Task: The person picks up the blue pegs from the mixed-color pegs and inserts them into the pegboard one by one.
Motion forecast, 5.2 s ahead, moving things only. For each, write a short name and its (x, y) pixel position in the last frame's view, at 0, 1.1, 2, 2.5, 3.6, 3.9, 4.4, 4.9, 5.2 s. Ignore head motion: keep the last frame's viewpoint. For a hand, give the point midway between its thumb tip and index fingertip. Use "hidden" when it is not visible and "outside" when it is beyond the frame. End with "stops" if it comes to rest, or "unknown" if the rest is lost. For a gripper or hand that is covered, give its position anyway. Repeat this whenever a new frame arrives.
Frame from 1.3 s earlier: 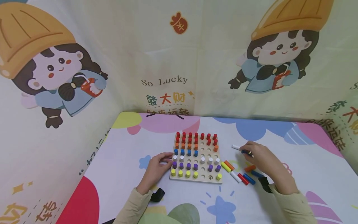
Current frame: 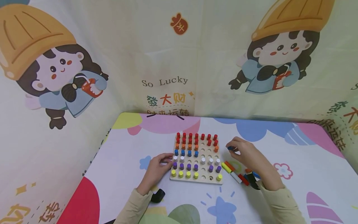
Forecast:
blue peg: (232, 148) (219, 148) (211, 149) (208, 150) (205, 152) stops
right hand: (229, 153) (217, 154) (210, 153) (207, 154) (203, 156) (203, 156) (204, 156) stops

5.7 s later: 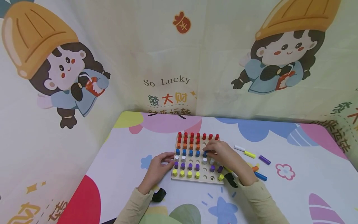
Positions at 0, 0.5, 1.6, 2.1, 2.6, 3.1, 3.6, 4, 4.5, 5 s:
right hand: (205, 156) (205, 157) (209, 157) (218, 159) (227, 161) (234, 166) (238, 172) (243, 175) (246, 179) (247, 181)

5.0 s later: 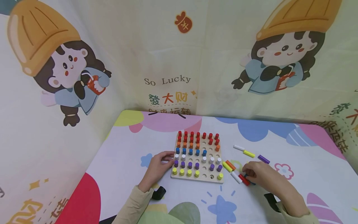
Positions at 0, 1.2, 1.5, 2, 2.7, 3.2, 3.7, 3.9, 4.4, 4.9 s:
blue peg: (249, 177) (244, 166) (241, 162) (236, 158) (230, 153) (225, 151) (220, 152) (219, 152) (216, 151) (213, 152)
right hand: (246, 180) (241, 173) (237, 168) (233, 163) (228, 158) (224, 155) (220, 154) (219, 154) (216, 154) (213, 155)

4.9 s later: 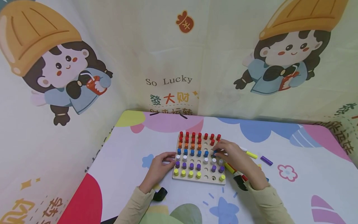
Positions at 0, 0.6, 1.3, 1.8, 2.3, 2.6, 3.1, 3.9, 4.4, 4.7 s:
right hand: (215, 157) (212, 157) (214, 157) (220, 159) (229, 161) (235, 164) (244, 167) (252, 172) (255, 177) (257, 179)

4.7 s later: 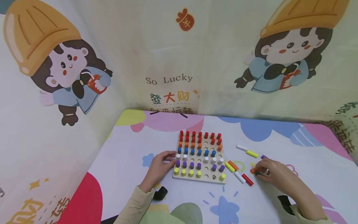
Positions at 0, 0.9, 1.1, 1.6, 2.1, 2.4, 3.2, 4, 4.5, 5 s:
blue peg: hidden (260, 173) (259, 172) (254, 166) (249, 163) (247, 160) (238, 157) (230, 153) (225, 152) (222, 152)
right hand: (258, 178) (258, 178) (255, 175) (251, 172) (247, 168) (245, 166) (236, 163) (228, 158) (224, 157) (222, 157)

